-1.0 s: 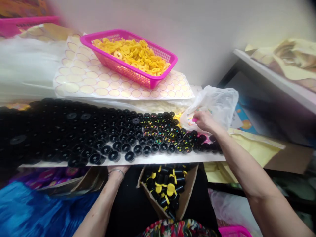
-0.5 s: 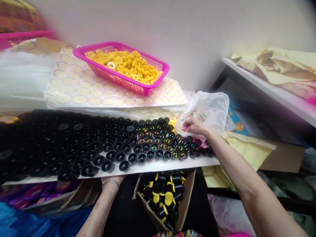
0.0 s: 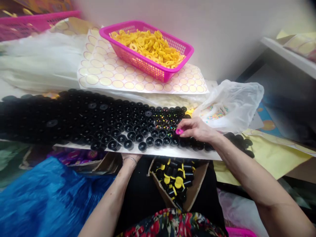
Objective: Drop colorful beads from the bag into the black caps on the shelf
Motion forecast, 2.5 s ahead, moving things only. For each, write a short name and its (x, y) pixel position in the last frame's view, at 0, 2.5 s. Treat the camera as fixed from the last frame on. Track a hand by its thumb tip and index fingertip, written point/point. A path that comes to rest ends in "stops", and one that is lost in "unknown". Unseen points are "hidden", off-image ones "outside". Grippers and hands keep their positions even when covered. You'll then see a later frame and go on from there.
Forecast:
small pink scoop: (179, 132) (211, 115)
right hand: (181, 134)/(180, 133) (213, 117)/(210, 119)

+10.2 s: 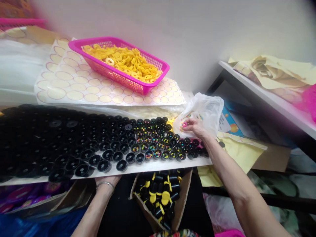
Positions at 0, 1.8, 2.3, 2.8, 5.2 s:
small pink scoop: (185, 125) (147, 154) (140, 155) (142, 149) (154, 140)
right hand: (183, 128)/(184, 125) (150, 154)/(148, 159) (143, 156)/(141, 161) (144, 151)/(143, 154) (156, 140)/(153, 143)

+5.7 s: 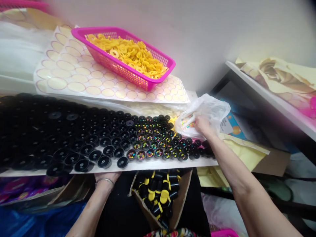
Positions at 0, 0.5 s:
small pink scoop: (192, 124) (184, 129)
right hand: (197, 124)/(195, 123) (183, 132)/(183, 131)

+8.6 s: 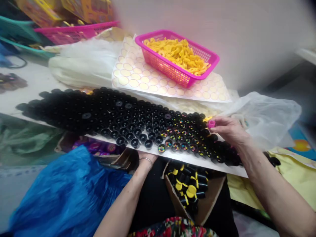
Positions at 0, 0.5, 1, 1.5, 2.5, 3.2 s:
small pink scoop: (211, 124) (159, 129) (192, 124) (188, 126) (179, 131) (164, 136)
left hand: (137, 140)/(143, 133) (136, 139)/(142, 131) (136, 138)/(143, 130) (137, 139)/(145, 132) (137, 139)/(144, 132) (156, 146)/(153, 142)
right hand: (209, 130)/(209, 124) (164, 131)/(161, 134) (197, 125)/(193, 125) (230, 129)/(228, 130) (180, 137)/(179, 133) (168, 138)/(165, 140)

